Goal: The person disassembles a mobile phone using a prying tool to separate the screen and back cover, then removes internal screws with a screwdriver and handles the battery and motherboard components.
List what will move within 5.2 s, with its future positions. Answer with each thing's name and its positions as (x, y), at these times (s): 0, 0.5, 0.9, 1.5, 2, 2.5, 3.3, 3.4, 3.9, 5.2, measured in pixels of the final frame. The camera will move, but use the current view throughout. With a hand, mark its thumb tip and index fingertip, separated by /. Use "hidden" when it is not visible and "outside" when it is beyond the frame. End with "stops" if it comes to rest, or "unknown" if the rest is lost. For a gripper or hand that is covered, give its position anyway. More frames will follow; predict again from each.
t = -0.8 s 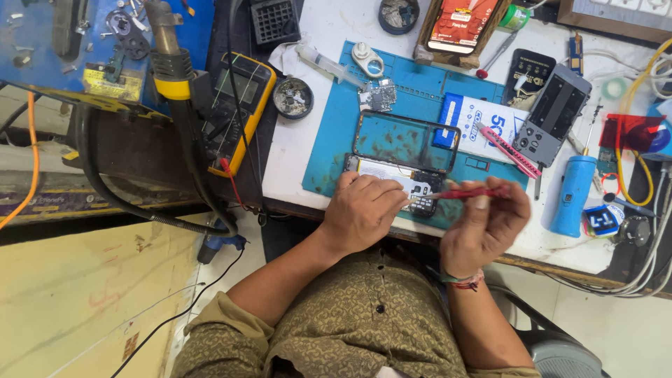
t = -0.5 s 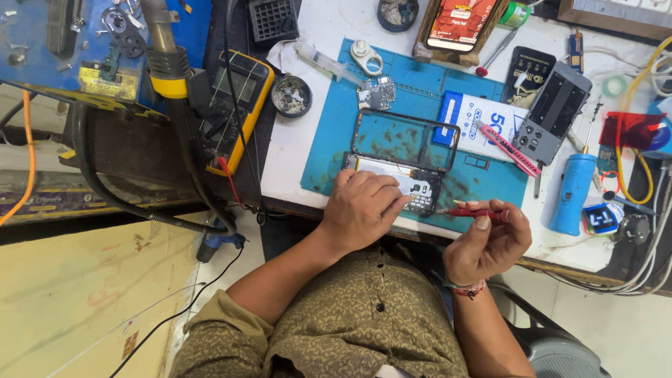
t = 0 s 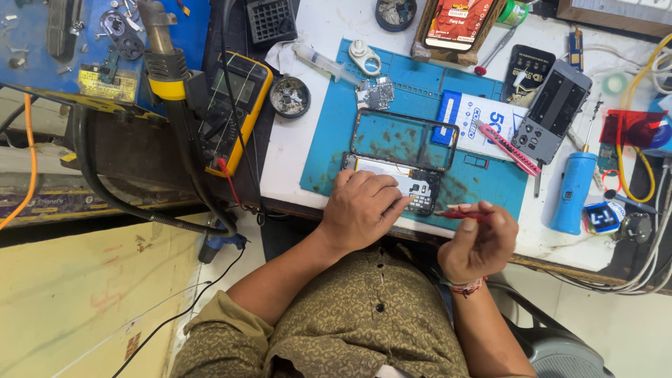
red precision screwdriver: (464, 214) (453, 214) (450, 211) (448, 210) (446, 208) (461, 197) (440, 209) (440, 209) (421, 210) (423, 198)
left hand: (408, 201)/(398, 198) (395, 169)/(388, 164) (391, 173)/(389, 151) (410, 220)/(402, 197) (409, 220)/(401, 197) (401, 207)/(401, 199) (399, 199)/(394, 193) (399, 199)/(395, 193) (397, 198)/(395, 190) (393, 197)/(391, 195)
right hand: (469, 220)/(497, 214) (444, 220)/(460, 215) (457, 218)/(466, 208) (461, 213)/(465, 202) (459, 212)/(469, 197) (467, 202)/(495, 189) (436, 216)/(464, 208) (438, 216)/(467, 208) (418, 212)/(427, 209) (426, 208)/(432, 199)

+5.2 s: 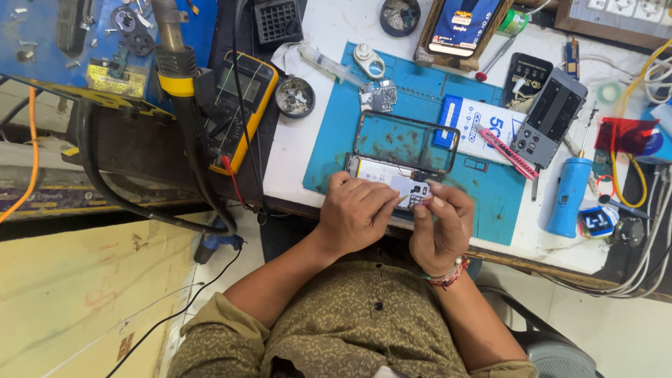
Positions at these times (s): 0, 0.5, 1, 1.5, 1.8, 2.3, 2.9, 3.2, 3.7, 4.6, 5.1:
red precision screwdriver: (426, 200) (446, 202) (467, 200) (418, 199) (414, 189) (492, 191) (540, 193) (439, 193) (426, 172) (474, 169) (495, 159)
black motherboard cover: (421, 188) (421, 188) (421, 188) (429, 186) (420, 201) (452, 192) (493, 166) stops
left hand: (396, 199)/(394, 196) (401, 204)/(399, 197) (404, 206)/(400, 201) (391, 149)/(391, 130) (381, 198)/(383, 181) (388, 200)/(386, 189) (389, 200)/(387, 188) (390, 199)/(387, 188) (389, 200)/(387, 187) (392, 206)/(382, 176) (369, 213)/(354, 159)
right hand: (429, 210)/(435, 200) (451, 205)/(474, 190) (479, 207)/(514, 193) (391, 204)/(415, 189) (395, 190)/(412, 177) (462, 182)/(474, 180) (513, 176)/(525, 171) (429, 190)/(434, 180) (415, 186)/(424, 177) (451, 175)/(465, 163) (485, 172)/(498, 155)

